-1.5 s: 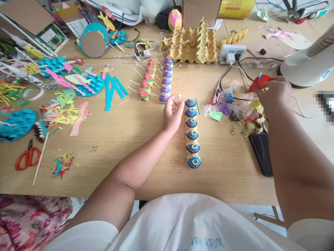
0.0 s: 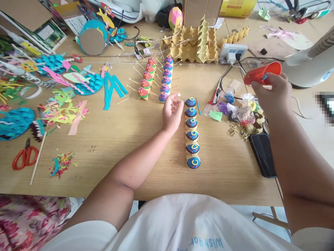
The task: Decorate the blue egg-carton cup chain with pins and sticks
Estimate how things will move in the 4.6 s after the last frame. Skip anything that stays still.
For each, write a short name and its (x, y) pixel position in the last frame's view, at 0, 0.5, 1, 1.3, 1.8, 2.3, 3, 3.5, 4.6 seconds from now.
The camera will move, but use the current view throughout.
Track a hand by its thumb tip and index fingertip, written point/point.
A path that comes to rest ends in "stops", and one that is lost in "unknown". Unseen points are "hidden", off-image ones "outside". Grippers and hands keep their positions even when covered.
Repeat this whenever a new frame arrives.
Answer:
red plastic cup: (263, 73) (198, 112) (193, 114) stops
blue plastic sculpting tool: (265, 77) (211, 123) (199, 124) (199, 123) (199, 122) (197, 120) (201, 125) (200, 125) (196, 118)
thin blue stick: hidden (199, 123) (189, 124) (195, 122) (211, 115) (210, 108) hidden hidden hidden
left hand: (183, 100)/(178, 95) (178, 101)/(183, 92) (174, 101)/(182, 93) stops
right hand: (251, 86)/(253, 77) (200, 121)/(189, 113) (201, 127)/(185, 117) (192, 130)/(185, 125) (215, 117)/(211, 113) (213, 113)/(205, 105) (204, 123)/(196, 125) (193, 132)/(194, 122) (202, 124)/(195, 121)

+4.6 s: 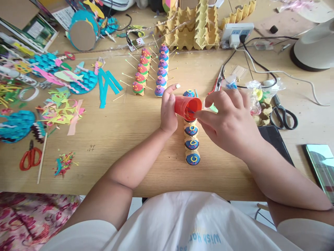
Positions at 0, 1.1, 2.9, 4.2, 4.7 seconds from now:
red plastic cup: (188, 107) (192, 107) (186, 114) (190, 111) (193, 106)
blue plastic sculpting tool: (192, 112) hidden (201, 127) (196, 121) (207, 114)
bunch of toothpicks: (188, 114) hidden hidden (229, 134) (215, 132)
left hand: (168, 92)/(177, 85) (174, 96)/(181, 85) (182, 90)/(188, 89) (176, 89)/(185, 86) unknown
right hand: (200, 118)/(193, 115) (189, 118)/(191, 112) (185, 106)/(163, 92) (226, 131)/(226, 136) (200, 120)/(198, 99)

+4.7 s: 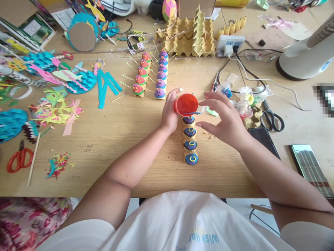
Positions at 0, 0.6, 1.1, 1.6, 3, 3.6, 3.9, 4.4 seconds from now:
red plastic cup: (195, 107) (206, 98) (249, 111) (264, 72) (254, 78) stops
blue plastic sculpting tool: (205, 116) (223, 106) (253, 88) (275, 74) hidden hidden hidden hidden
right hand: (198, 121)/(197, 102) (216, 105)/(214, 104) (264, 116)/(253, 115) (263, 73)/(263, 77) (214, 127)/(216, 129) (216, 117)/(219, 122) (217, 118)/(221, 117) (217, 127)/(221, 127)

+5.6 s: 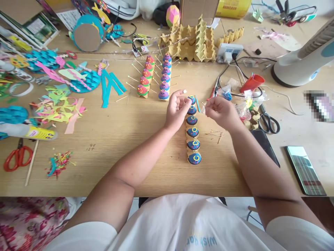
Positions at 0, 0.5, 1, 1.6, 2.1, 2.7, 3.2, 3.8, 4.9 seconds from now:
small pale clay ball: (185, 91) (190, 94) (190, 95) (179, 92) (170, 94) (168, 98) (173, 99) (172, 99) (167, 97)
wooden toothpick: (204, 106) (198, 107) (198, 108) (191, 105) (184, 108) (183, 108) (185, 110) (184, 109) (215, 108)
left hand: (192, 100)/(185, 92) (197, 107)/(190, 94) (197, 106)/(189, 94) (192, 100)/(179, 94) (179, 106)/(169, 95) (177, 105)/(168, 98) (181, 109)/(173, 98) (180, 108)/(172, 98) (173, 103)/(166, 97)
right hand: (203, 111)/(206, 109) (198, 108)/(200, 111) (198, 110)/(196, 113) (195, 109)/(193, 110) (188, 111)/(187, 113) (188, 112)/(187, 114) (188, 112)/(186, 114) (188, 111)/(186, 113) (219, 109)/(218, 110)

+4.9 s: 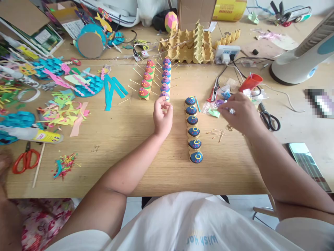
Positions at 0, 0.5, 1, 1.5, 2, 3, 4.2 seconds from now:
small pale clay ball: (168, 98) (168, 99) (169, 100) (178, 103) (180, 104) (172, 99) (168, 100)
wooden toothpick: hidden hidden hidden (202, 103) (188, 113) (196, 103) (212, 116)
left hand: (173, 104)/(167, 99) (174, 104)/(167, 99) (174, 105)/(168, 99) (180, 107)/(178, 103) (186, 113)/(180, 103) (176, 107)/(171, 98) (173, 105)/(167, 100)
right hand: (219, 108)/(218, 109) (219, 128)/(217, 126) (222, 127)/(220, 128) (200, 105)/(202, 105) (191, 114)/(190, 115) (191, 108)/(194, 113) (216, 117)/(216, 120)

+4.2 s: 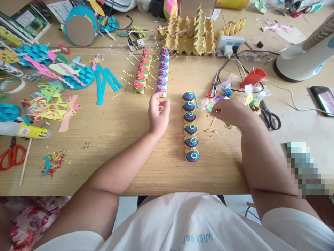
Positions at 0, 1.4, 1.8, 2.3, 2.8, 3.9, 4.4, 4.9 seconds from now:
small pale clay ball: (164, 95) (164, 94) (164, 94) (171, 96) (179, 100) (177, 99) (177, 98) (167, 95)
wooden toothpick: hidden hidden hidden (207, 118) (187, 111) (185, 110) (185, 110) (180, 101)
left hand: (169, 100)/(164, 95) (168, 100)/(163, 94) (168, 100)/(163, 94) (174, 103)/(170, 97) (184, 113)/(179, 99) (182, 109)/(178, 99) (183, 109)/(177, 97) (173, 103)/(169, 94)
right hand: (215, 114)/(215, 117) (220, 125)/(216, 125) (214, 129)/(212, 129) (213, 118)/(210, 118) (191, 114)/(190, 114) (189, 111)/(186, 113) (190, 112)/(187, 114) (201, 104)/(199, 107)

